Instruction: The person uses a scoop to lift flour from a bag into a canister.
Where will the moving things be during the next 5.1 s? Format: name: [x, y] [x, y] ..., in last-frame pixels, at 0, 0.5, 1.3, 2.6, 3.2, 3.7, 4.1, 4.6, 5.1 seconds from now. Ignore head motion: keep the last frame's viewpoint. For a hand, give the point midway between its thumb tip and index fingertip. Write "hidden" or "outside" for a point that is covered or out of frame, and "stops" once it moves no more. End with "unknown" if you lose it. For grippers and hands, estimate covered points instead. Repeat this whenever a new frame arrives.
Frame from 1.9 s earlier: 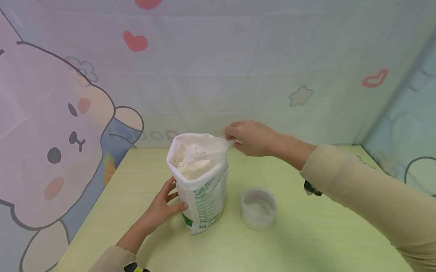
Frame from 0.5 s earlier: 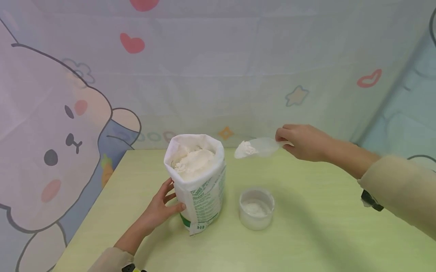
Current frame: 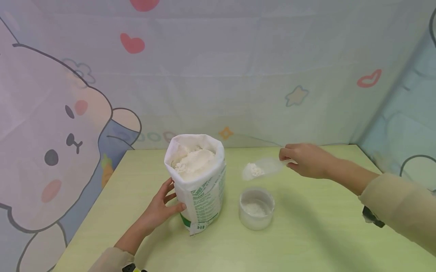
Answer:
translucent plastic scoop: [266, 168] [271, 176] [266, 183] [265, 182] [264, 183] [267, 183] [266, 181] [264, 163] [260, 141]
right hand: [281, 162] [284, 167] [277, 164] [271, 164] [276, 168] [281, 175] [280, 175] [280, 159] [277, 140]

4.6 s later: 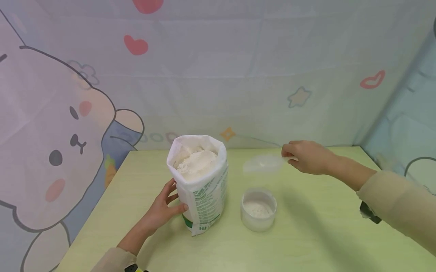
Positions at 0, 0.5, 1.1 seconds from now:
translucent plastic scoop: [266, 164] [262, 142] hidden
right hand: [282, 160] [279, 141] unknown

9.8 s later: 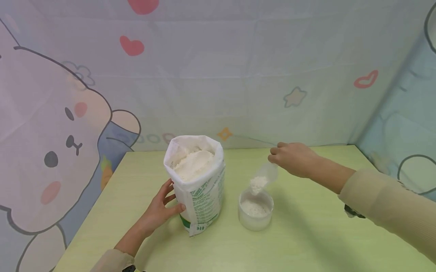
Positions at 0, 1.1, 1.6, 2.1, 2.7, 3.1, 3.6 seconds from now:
translucent plastic scoop: [266, 175] [262, 179] [262, 180] [264, 179] [263, 173] [261, 161] hidden

